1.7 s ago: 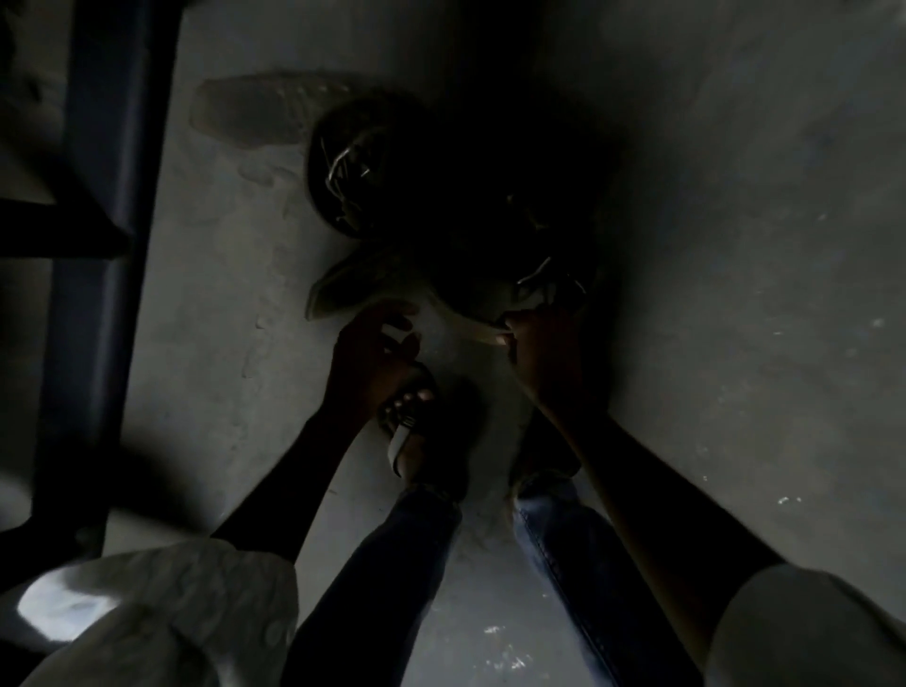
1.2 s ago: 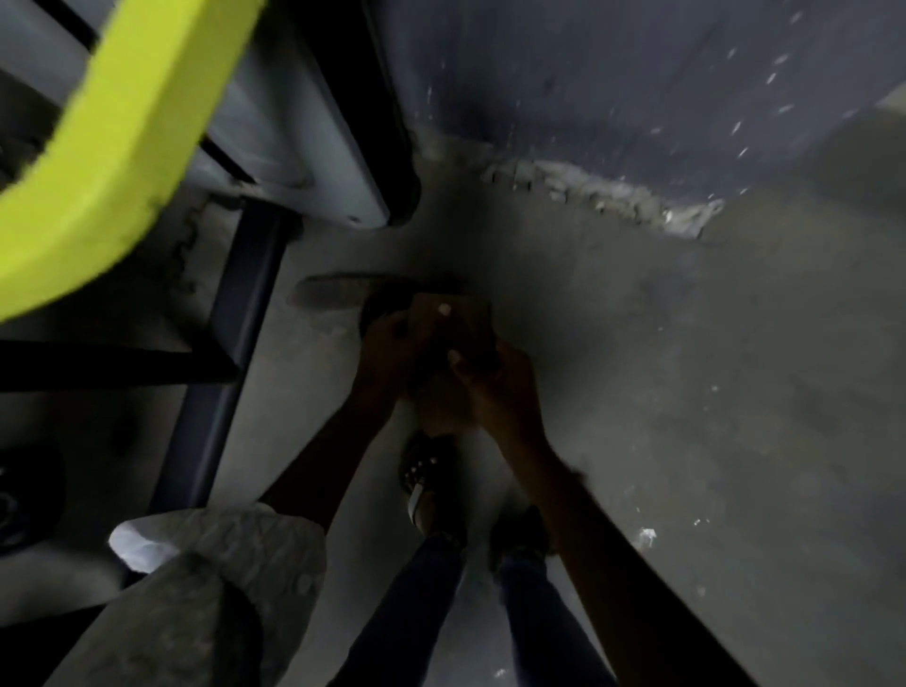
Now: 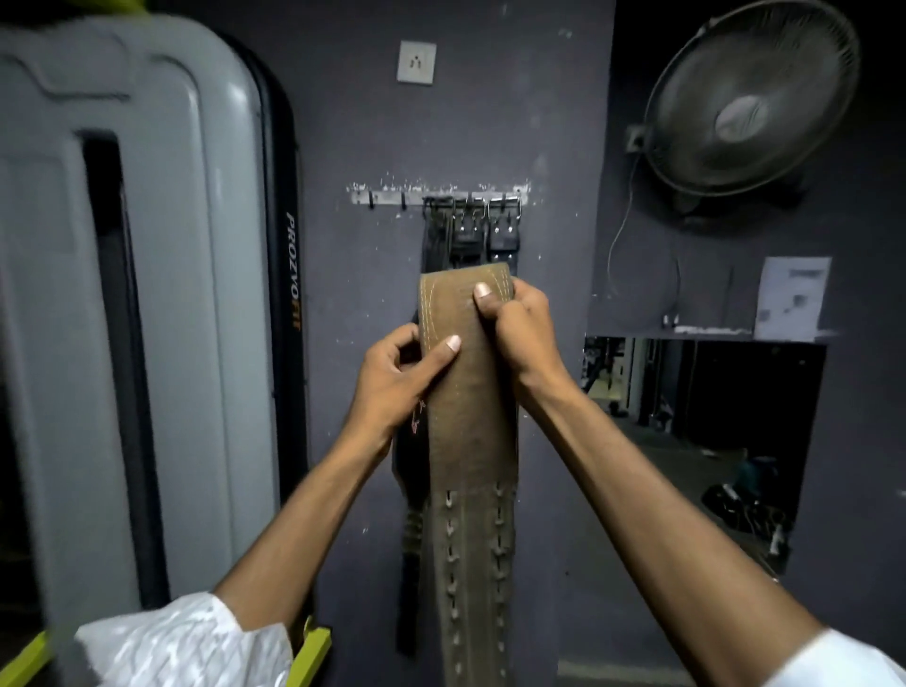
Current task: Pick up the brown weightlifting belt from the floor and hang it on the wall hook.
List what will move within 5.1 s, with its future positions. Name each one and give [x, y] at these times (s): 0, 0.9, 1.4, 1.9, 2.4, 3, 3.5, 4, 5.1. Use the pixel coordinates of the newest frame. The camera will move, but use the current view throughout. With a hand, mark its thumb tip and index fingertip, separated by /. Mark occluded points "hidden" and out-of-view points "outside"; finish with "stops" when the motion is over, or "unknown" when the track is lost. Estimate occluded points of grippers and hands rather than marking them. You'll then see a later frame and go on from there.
brown leather weightlifting belt: [471, 418] [471, 314] [452, 356] [431, 389] [460, 376] [440, 388] [448, 429] [463, 422] [453, 394]
left hand: [453, 346]/[450, 344] [418, 21]/[444, 86] [451, 145]/[461, 142] [414, 229]/[424, 220] [420, 188]/[434, 194] [434, 181]/[445, 203] [441, 291]/[444, 287] [447, 267]/[452, 274] [419, 287]/[416, 294]
right hand: [478, 297]/[465, 293] [488, 63]/[473, 93] [476, 438]/[489, 438] [463, 199]/[468, 216] [477, 208]/[467, 227] [473, 230]/[476, 217] [488, 254]/[484, 252] [504, 250]/[511, 290] [454, 287]/[465, 276]

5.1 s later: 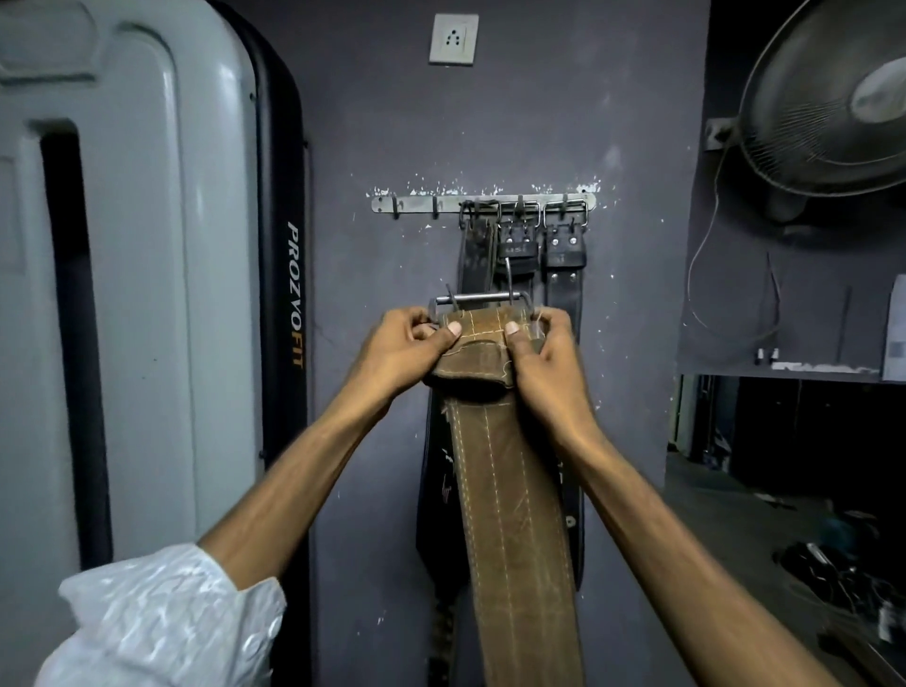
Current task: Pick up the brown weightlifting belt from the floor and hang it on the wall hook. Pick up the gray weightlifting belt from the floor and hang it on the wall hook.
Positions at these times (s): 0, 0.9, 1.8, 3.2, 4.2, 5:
brown leather weightlifting belt: [507, 489] [440, 347] [431, 428] stops
left hand: [458, 323]/[452, 333] [425, 212]/[427, 204] [408, 294]/[390, 276] outside outside outside
right hand: [511, 324]/[526, 307] [450, 213]/[471, 189] [430, 291]/[450, 271] outside outside outside

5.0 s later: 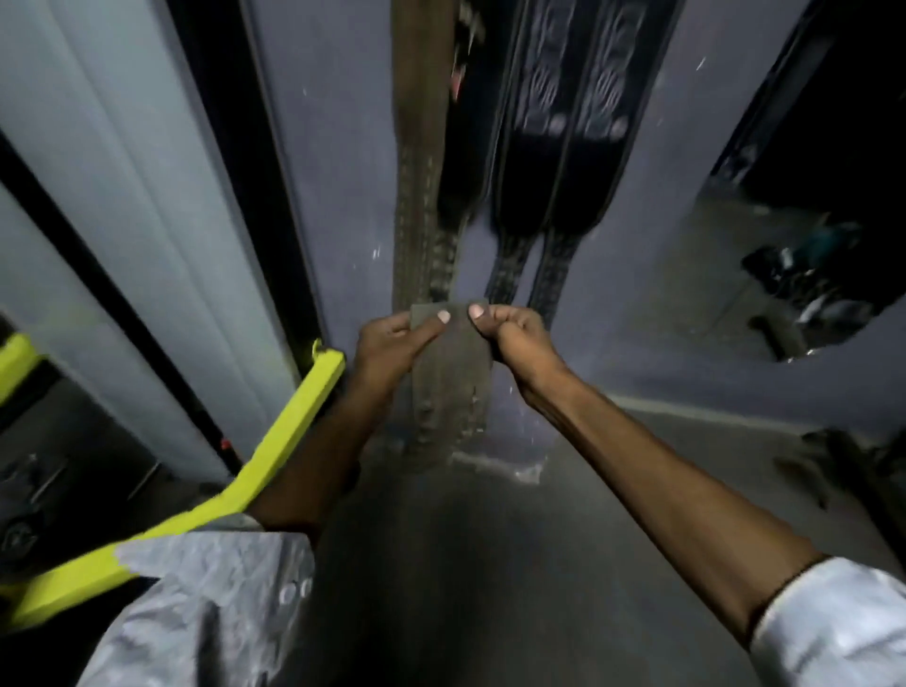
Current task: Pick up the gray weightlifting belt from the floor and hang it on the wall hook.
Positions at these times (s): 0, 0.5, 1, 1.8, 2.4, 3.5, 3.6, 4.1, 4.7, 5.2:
gray weightlifting belt: [450, 371] outside hidden hidden hidden hidden hidden hidden outside outside
left hand: [446, 317]/[442, 328] outside unknown

